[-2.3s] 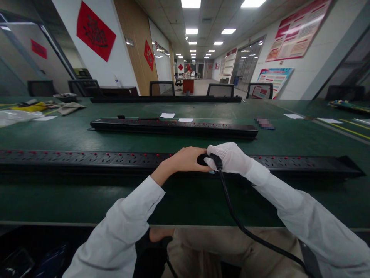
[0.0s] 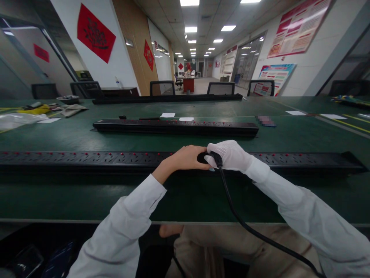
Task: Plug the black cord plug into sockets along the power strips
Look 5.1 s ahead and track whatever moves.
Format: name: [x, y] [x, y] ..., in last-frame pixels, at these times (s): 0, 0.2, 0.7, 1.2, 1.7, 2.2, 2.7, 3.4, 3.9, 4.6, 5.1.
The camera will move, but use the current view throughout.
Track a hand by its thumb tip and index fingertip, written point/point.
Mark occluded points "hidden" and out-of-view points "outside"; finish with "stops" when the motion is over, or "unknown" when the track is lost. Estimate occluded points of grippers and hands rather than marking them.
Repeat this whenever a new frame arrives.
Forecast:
black plug with cord: [217, 158] [217, 158] [217, 158] [217, 159] [218, 159] [218, 158] [217, 158] [231, 152] [220, 151] [217, 155] [220, 153]
long black power strip: [176, 162] [176, 162] [176, 162] [176, 162] [177, 162] [176, 162] [175, 162] [184, 162] stops
left hand: [213, 167]/[212, 155] [213, 168]/[211, 155] [213, 167]/[210, 156] [213, 168]/[211, 155] [212, 167]/[211, 154] [198, 172]/[199, 155] [201, 172]/[199, 156] [215, 173]/[209, 155] stops
right hand: [208, 156]/[212, 155] [208, 157]/[212, 154] [208, 157]/[212, 155] [209, 157]/[212, 154] [209, 156]/[212, 155] [209, 156]/[213, 155] [210, 156]/[214, 156] [221, 149]/[227, 152] [210, 149]/[211, 150] [207, 152]/[211, 150] [209, 149]/[213, 150]

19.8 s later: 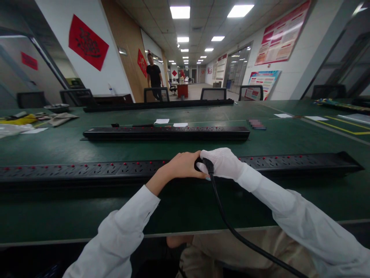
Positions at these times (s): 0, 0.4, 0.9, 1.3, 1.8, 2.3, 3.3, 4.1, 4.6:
black plug with cord: [209, 165] [208, 165] [209, 165] [210, 165] [220, 160] [220, 161] [221, 161] [222, 155] [210, 157]
long black power strip: [179, 170] [178, 169] [179, 169] [180, 170] [190, 168] stops
left hand: [209, 177]/[204, 159] [202, 180]/[201, 154] [199, 177]/[196, 163] [201, 177]/[198, 162] [211, 179]/[205, 161] [200, 179]/[200, 159] [201, 176]/[200, 161] stops
right hand: [201, 163]/[204, 160] [200, 163]/[204, 159] [200, 163]/[206, 160] [203, 162]/[207, 161] [211, 160]/[217, 162] [212, 159]/[218, 162] [211, 158]/[215, 157] [209, 150]/[209, 150] [200, 156]/[203, 155]

